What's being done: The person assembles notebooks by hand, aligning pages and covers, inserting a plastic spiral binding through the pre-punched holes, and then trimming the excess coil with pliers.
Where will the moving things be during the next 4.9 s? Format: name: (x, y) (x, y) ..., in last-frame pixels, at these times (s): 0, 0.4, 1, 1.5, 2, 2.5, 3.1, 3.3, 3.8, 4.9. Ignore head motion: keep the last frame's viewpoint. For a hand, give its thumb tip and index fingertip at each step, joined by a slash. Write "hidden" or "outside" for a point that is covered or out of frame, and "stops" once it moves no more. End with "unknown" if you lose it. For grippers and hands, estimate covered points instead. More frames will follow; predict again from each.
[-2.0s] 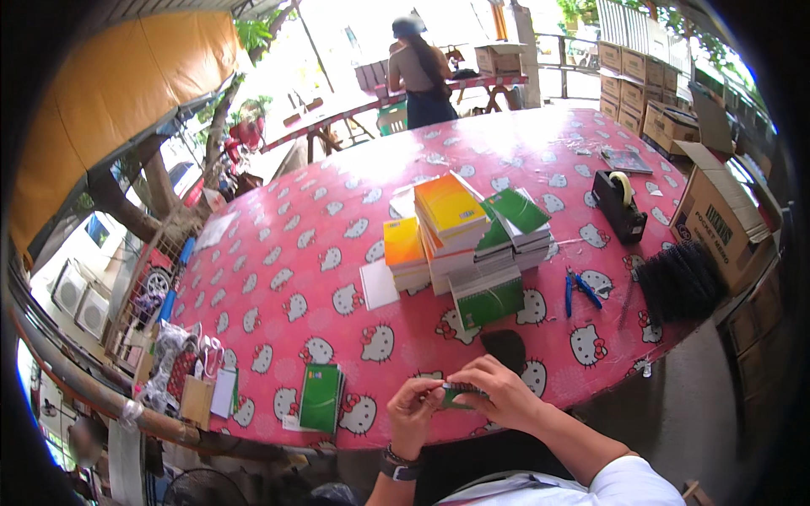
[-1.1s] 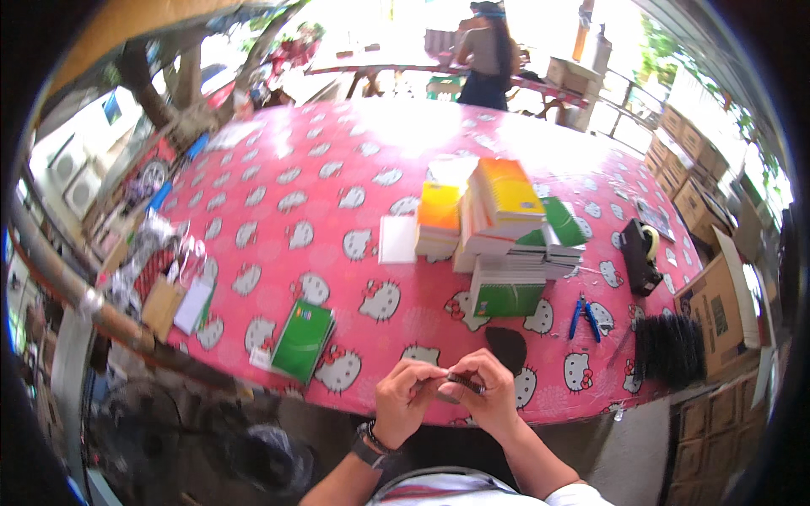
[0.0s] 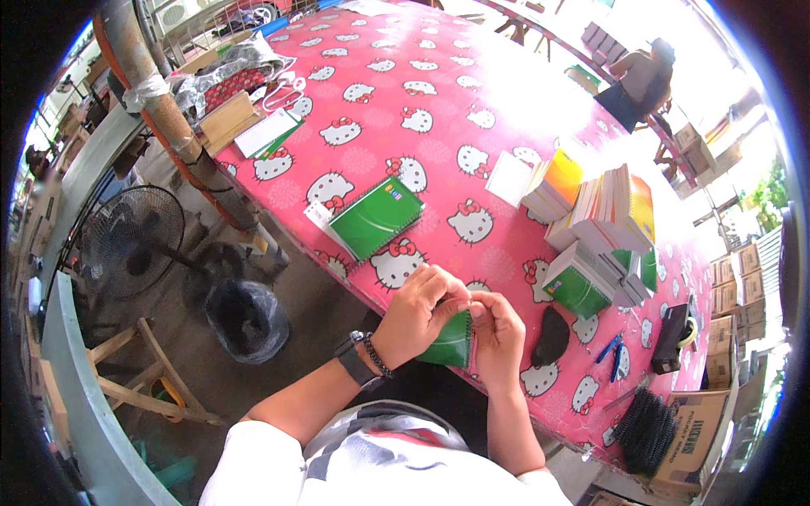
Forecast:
green pocket notebook: (448, 339) (372, 213) (373, 219) (374, 205) (381, 203) stops
green pocket notebook: (577, 292) (577, 292) (577, 292) (577, 292) (577, 292) (574, 284) (483, 305) (489, 310) (495, 322) (484, 317)
black spiral coil: (624, 396) (624, 396) (624, 396) (624, 396) (624, 396) (624, 396) (624, 396) (624, 396) (623, 397) (536, 355)
left hand: (464, 302)/(458, 295) (325, 209)/(316, 202) (333, 225)/(339, 214) (338, 229)/(339, 213) (330, 229)/(333, 211) (444, 283)/(447, 260) (471, 304)/(483, 274) (483, 312)/(507, 308) (497, 321)/(512, 320) (506, 345)/(518, 332)
right hand: (470, 303)/(468, 299) (465, 245)/(469, 213) (415, 215)/(408, 198) (408, 196)/(405, 195) (497, 243)/(500, 227) (588, 291)/(594, 283) (508, 300)/(513, 294) (564, 316)/(567, 312) (620, 368)/(619, 360) (524, 353)/(534, 322)

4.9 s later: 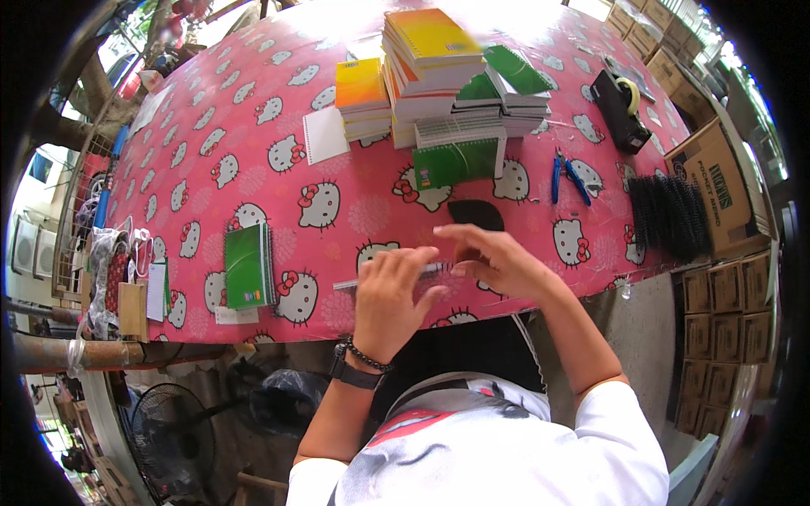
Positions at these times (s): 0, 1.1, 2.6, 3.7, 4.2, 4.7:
green pocket notebook: (390, 276) (418, 289) (397, 289) (387, 292) (385, 295) (397, 286)
black rubber pad: (477, 216) (451, 266) (439, 279) (400, 259) (393, 264) (410, 230)
black spiral coil: (466, 266) (456, 288) (428, 292) (410, 285) (392, 290) (400, 269)
left hand: (431, 281)/(428, 262) (420, 288)/(410, 279) (398, 293)/(385, 281) (352, 288)/(333, 258) (347, 285)/(337, 256) (353, 274)/(355, 255)
right hand: (456, 271)/(439, 236) (463, 272)/(443, 256) (446, 288)/(421, 273) (402, 266)/(386, 259) (395, 269)/(379, 261) (407, 249)/(405, 207)

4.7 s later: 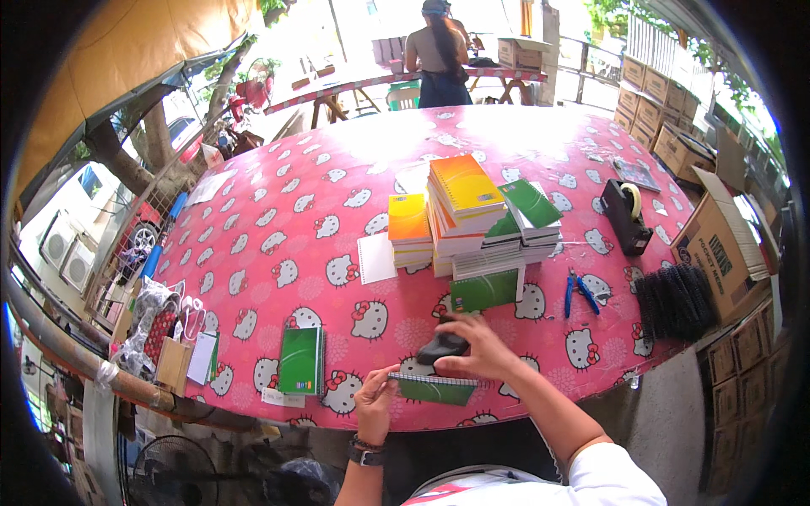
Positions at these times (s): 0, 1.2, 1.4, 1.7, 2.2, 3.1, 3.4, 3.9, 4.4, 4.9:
green pocket notebook: (433, 388) (413, 398) (329, 373) (253, 353) (307, 362) (299, 361) stops
green pocket notebook: (485, 290) (485, 290) (485, 290) (485, 290) (485, 290) (476, 287) (441, 389) (436, 388) (449, 385) (445, 385)
black spiral coil: (433, 378) (408, 374) (322, 353) (229, 344) hidden hidden hidden hidden hidden hidden
left hand: (393, 379)/(396, 364) (384, 377)/(379, 365) (279, 379)/(282, 368) (221, 381)/(221, 371) (314, 332)/(295, 313) (339, 359)/(284, 326) (422, 404)/(424, 385) (426, 395)/(413, 378) (457, 394)/(469, 378) (455, 393)/(466, 377)
right hand: (440, 362)/(440, 328) (415, 383)/(411, 352) (485, 343)/(488, 316) (503, 349)/(505, 339) (500, 351)/(500, 346) (496, 295)/(495, 286) (466, 387)/(466, 382) (459, 374)/(461, 359) (622, 295)/(629, 285) (640, 291)/(645, 285)

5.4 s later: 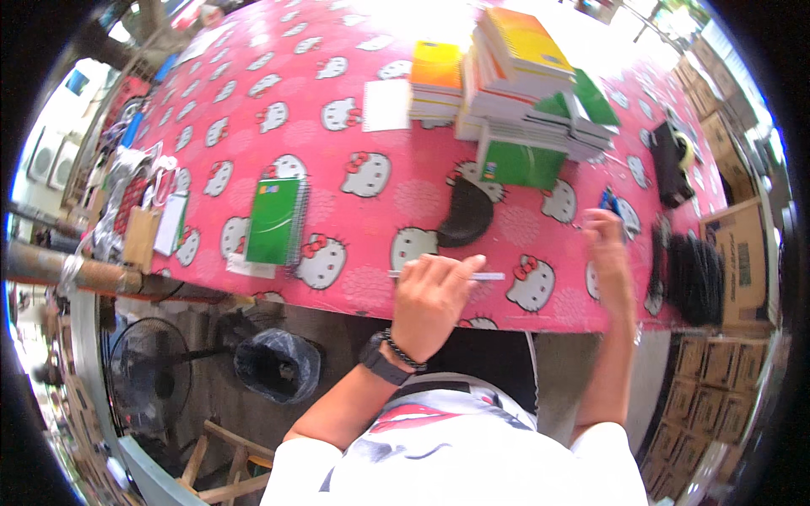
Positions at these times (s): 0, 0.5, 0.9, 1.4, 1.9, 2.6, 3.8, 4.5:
black rubber pad: (466, 214) (466, 214) (466, 214) (466, 214) (466, 214) (499, 236) (489, 290) (468, 273)
black spiral coil: (613, 240) (531, 271) (521, 283) (521, 285) (524, 301) (520, 314) (511, 314) (511, 305)
left hand: (472, 285)/(481, 271) (471, 279)/(475, 265) (471, 283)/(475, 271) (479, 292)/(480, 269) (499, 306)/(494, 289) (488, 310)/(479, 291) (440, 278)/(401, 221) (415, 269)/(416, 243)
right hand: (591, 236)/(592, 219) (515, 274)/(507, 250) (513, 284)/(500, 270) (510, 293)/(508, 232) (483, 253)/(484, 196) (505, 264)/(493, 226) (503, 308)/(478, 272) (478, 283)/(461, 250)

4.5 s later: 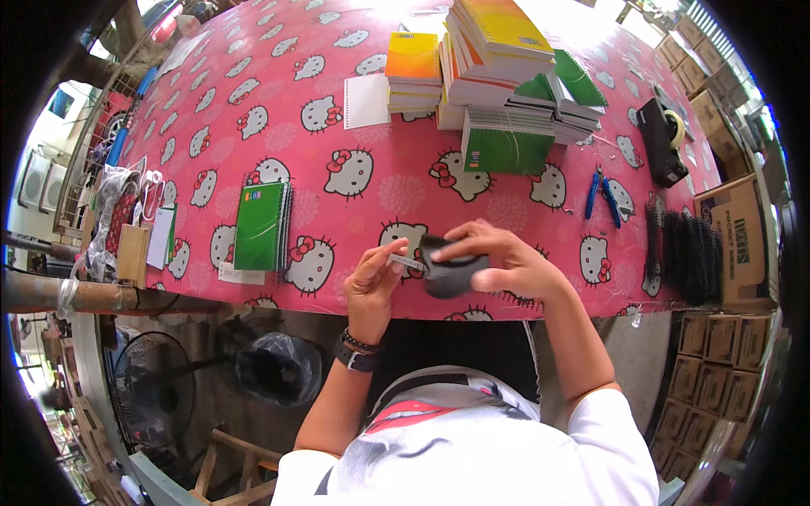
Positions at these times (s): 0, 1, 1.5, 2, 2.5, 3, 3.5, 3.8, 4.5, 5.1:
green pocket notebook: (424, 268) (434, 286) (434, 295) (431, 309) (421, 309) (249, 231) (258, 225) stops
green pocket notebook: (506, 151) (506, 151) (506, 151) (506, 151) (506, 151) (506, 151) (493, 151) (453, 179) (413, 267) (425, 265)
black rubber pad: (453, 267) (481, 206) stops
black spiral coil: (500, 296) (430, 262) (433, 268) (424, 279) (409, 280) (215, 235) (232, 226) stops
left hand: (402, 266)/(400, 240) (416, 273)/(415, 255) (421, 279)/(418, 264) (425, 284)/(408, 262) (412, 278)/(398, 268) (228, 260)/(219, 249) (236, 267)/(218, 259) (351, 254)/(316, 229) (433, 275)/(440, 251) (447, 271)/(454, 258)
right hand: (464, 277)/(445, 244) (435, 277)/(430, 245) (425, 283)/(435, 257) (422, 286)/(433, 271) (414, 280)/(417, 266) (476, 244)/(476, 199) (516, 135)/(515, 119) (493, 188)/(492, 181) (455, 247)/(456, 229) (651, 220)/(659, 218)

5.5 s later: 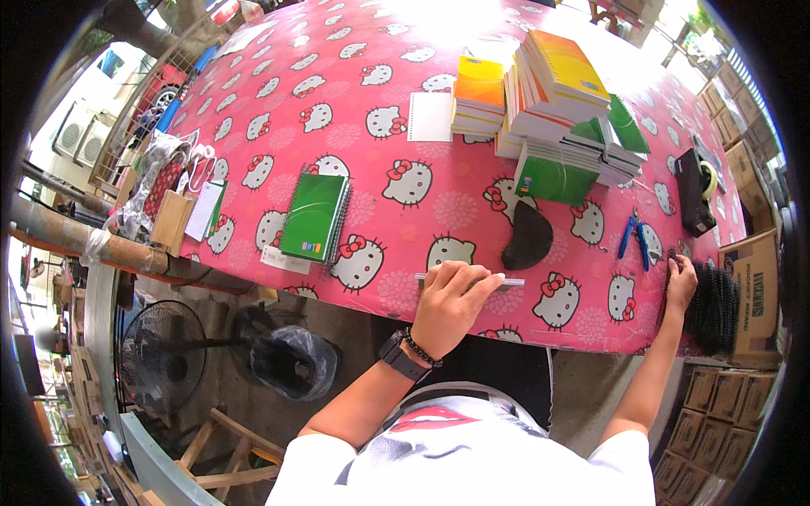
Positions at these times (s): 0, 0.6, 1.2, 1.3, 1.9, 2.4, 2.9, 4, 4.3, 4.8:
green pocket notebook: (471, 280) (484, 277) (490, 279) (490, 278) (481, 284) (481, 281) (490, 290) (472, 288) (463, 285) (479, 293)
black rubber pad: (528, 235) (528, 235) (528, 235) (528, 235) (528, 235) (513, 238) (530, 300) (507, 288) (495, 287) (469, 259)
black spiral coil: (673, 266) (584, 277) (550, 281) (546, 287) (533, 306) (529, 327) (530, 328) (534, 318) (525, 314) (483, 298)
left hand: (489, 291)/(499, 279) (476, 286)/(494, 276) (481, 290)/(497, 278) (481, 289)/(497, 278) (509, 312)/(511, 285) (512, 319)/(511, 295) (483, 307)/(474, 294) (462, 302)/(439, 266) (460, 295)/(439, 275) (462, 299)/(439, 275)
right hand: (673, 259)/(681, 255) (579, 270)/(573, 247) (535, 286)/(533, 274) (533, 289)/(530, 278) (529, 298)/(526, 254) (516, 268)/(512, 221) (548, 327)/(519, 293) (510, 312)/(490, 279) (515, 303)/(487, 276) (475, 288)/(467, 252)

